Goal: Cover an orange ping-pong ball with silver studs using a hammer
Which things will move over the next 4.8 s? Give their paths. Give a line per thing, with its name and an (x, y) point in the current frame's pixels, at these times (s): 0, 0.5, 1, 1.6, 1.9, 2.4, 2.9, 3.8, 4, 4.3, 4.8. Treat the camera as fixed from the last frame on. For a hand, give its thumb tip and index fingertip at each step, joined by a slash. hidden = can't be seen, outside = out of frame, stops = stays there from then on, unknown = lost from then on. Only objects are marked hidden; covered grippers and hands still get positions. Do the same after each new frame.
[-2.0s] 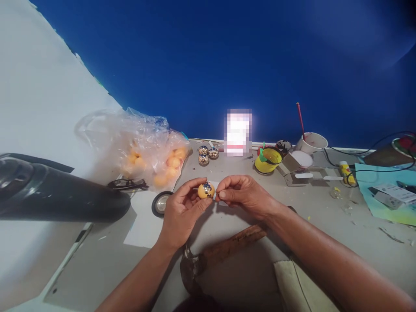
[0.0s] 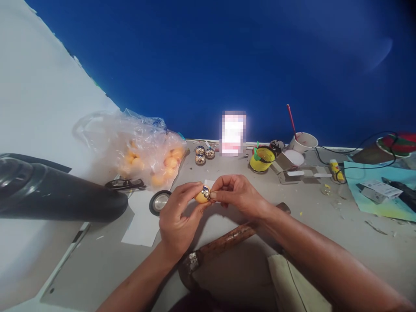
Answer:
orange ping-pong ball with silver studs: (202, 195) (207, 198) (211, 199) (200, 195) (185, 189) (171, 202) (190, 202) (181, 191) (176, 187) (177, 189) (191, 199)
claw hammer with wooden handle: (221, 244) (221, 244) (221, 244) (221, 244) (224, 242) (242, 199) (247, 195) (244, 207) (238, 224) (234, 237) (227, 245)
left hand: (206, 200)/(203, 188) (215, 206)/(208, 188) (215, 207)/(212, 189) (198, 192)/(201, 185) (181, 189)/(188, 177) (179, 210)/(174, 191) (195, 209)/(192, 190) (184, 196)/(181, 179) (177, 194)/(177, 176) (176, 191)/(180, 184) (192, 200)/(196, 189)
right hand: (207, 197)/(212, 197) (213, 201)/(221, 199) (216, 180)/(219, 202) (207, 229)/(219, 223) (214, 261)/(206, 249) (221, 202)/(196, 189) (224, 200)/(206, 192) (228, 215)/(225, 219) (223, 235)/(221, 233) (214, 253)/(209, 237) (216, 194)/(220, 198)

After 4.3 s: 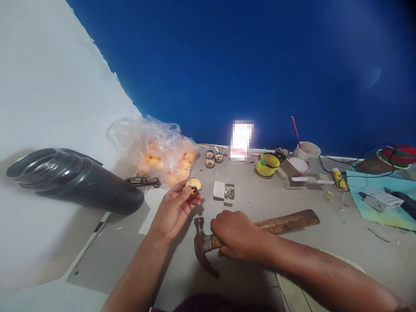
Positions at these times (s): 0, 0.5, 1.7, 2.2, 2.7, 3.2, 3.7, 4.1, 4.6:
orange ping-pong ball with silver studs: (194, 185) (205, 195) (206, 195) (204, 197) (203, 195) (203, 197) (205, 196) (205, 196) (209, 201)
small silver stud: hidden hidden hidden hidden hidden hidden hidden (222, 192) (218, 200)
left hand: (194, 187)/(195, 182) (207, 196)/(209, 188) (205, 197)/(207, 185) (209, 203)/(206, 187) (205, 201)/(203, 186) (207, 203)/(203, 188) (207, 202)/(204, 188) (210, 204)/(203, 186) (212, 209)/(212, 194)
right hand: (223, 249)/(218, 234) (226, 193)/(230, 198) (229, 190)/(232, 193) (228, 191)/(229, 194) (231, 190)/(231, 193) (231, 191)/(229, 193) (226, 186)/(226, 188) (224, 192)/(223, 194) (218, 200)/(219, 201)

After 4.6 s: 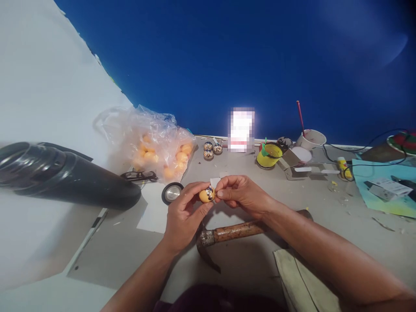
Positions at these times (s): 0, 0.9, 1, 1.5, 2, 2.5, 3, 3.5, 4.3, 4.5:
orange ping-pong ball with silver studs: (207, 195) (204, 193) (200, 189) (204, 193) (206, 195) (207, 196) (207, 198) (209, 200) (214, 200) (214, 197)
small silver stud: (216, 193) (213, 200) (209, 202) (216, 192) (215, 194) (215, 196) (214, 198) (216, 199) (220, 201) hidden
left hand: (210, 202)/(209, 187) (208, 200)/(204, 185) (204, 199)/(197, 182) (208, 201)/(206, 186) (208, 200)/(210, 187) (209, 202)/(211, 188) (209, 202)/(210, 189) (212, 202)/(212, 190) (220, 208)/(214, 189) (215, 202)/(211, 184)
right hand: (216, 194)/(217, 194) (213, 205)/(215, 203) (212, 207)/(215, 205) (217, 193)/(219, 195) (215, 195)/(217, 197) (215, 198)/(217, 199) (212, 200)/(216, 200) (216, 202)/(219, 203) (217, 202)/(224, 201) (221, 202)/(221, 190)

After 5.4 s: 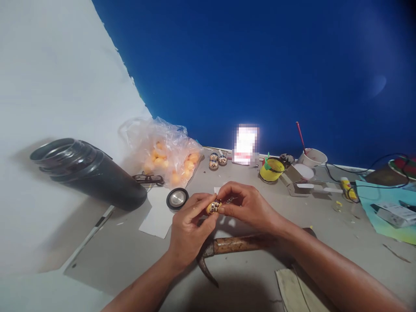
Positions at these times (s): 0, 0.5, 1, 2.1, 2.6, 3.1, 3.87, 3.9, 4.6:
orange ping-pong ball with silver studs: (214, 208) (215, 206) (215, 212) stops
left hand: (215, 212)/(220, 199) (217, 208)/(212, 188) (222, 219)/(219, 194) (220, 217)/(216, 190) (217, 213)/(217, 189) (223, 218)/(218, 193) (222, 216)/(218, 197) (223, 217)/(219, 196) (224, 222)/(221, 198)
right hand: (216, 209)/(218, 203) (217, 220)/(209, 202) (213, 222)/(204, 210) (215, 224)/(205, 210) (219, 222)/(208, 207) (217, 214)/(214, 209) (214, 211)/(216, 212) (214, 211)/(216, 211) (214, 215)/(214, 212)

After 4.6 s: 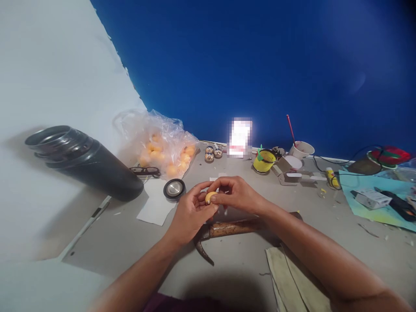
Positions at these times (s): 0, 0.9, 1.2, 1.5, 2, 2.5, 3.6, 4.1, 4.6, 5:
orange ping-pong ball with silver studs: (212, 198) (213, 196) (212, 191) (213, 190) (201, 185) (202, 178) (198, 182) (203, 185) (204, 189) (207, 190)
claw hammer with wooden handle: (231, 228) (231, 228) (231, 228) (231, 228) (231, 228) (231, 228) (248, 178) (256, 176) (251, 180) (254, 180)
left hand: (219, 206)/(216, 186) (220, 198)/(214, 182) (214, 192)/(212, 179) (213, 194)/(212, 185) (203, 183)/(203, 176) (203, 177)/(204, 170) (204, 189)/(204, 172) (207, 193)/(209, 176) (208, 195)/(212, 179) (211, 196)/(213, 179)
right hand: (209, 200)/(209, 198) (213, 188)/(210, 194) (211, 202)/(208, 191) (211, 196)/(211, 189) (231, 179)/(230, 181) (225, 188)/(229, 191) (230, 177)/(217, 170) (236, 173)/(222, 166) (232, 180)/(222, 176) (236, 179)/(227, 179)

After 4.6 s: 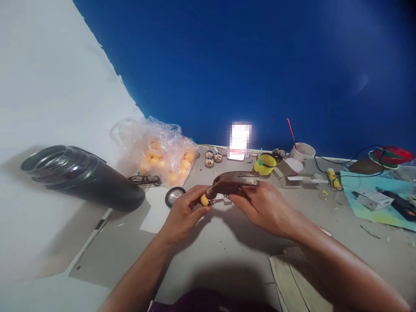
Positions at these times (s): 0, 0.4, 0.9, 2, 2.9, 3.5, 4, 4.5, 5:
orange ping-pong ball with silver studs: (207, 199) (209, 201) (204, 193) (198, 186) (200, 186) (203, 188) (204, 189) (205, 192) (208, 196)
claw hammer with wooden handle: (254, 191) (257, 190) (261, 186) (232, 233) stops
small silver stud: hidden hidden hidden hidden hidden hidden hidden (223, 188) (217, 196)
left hand: (211, 206)/(214, 189) (214, 208)/(215, 188) (205, 199)/(209, 182) (194, 186)/(201, 179) (194, 187)/(202, 187) (199, 190)/(203, 185) (204, 194)/(203, 182) (206, 197)/(204, 185) (212, 203)/(207, 190)
right hand: (235, 193)/(224, 188) (239, 192)/(230, 190) (245, 189)/(231, 181) (228, 187)/(230, 189) (225, 189)/(227, 192) (226, 189)/(227, 191) (228, 189)/(224, 192) (222, 190)/(224, 189) (216, 199)/(219, 198)

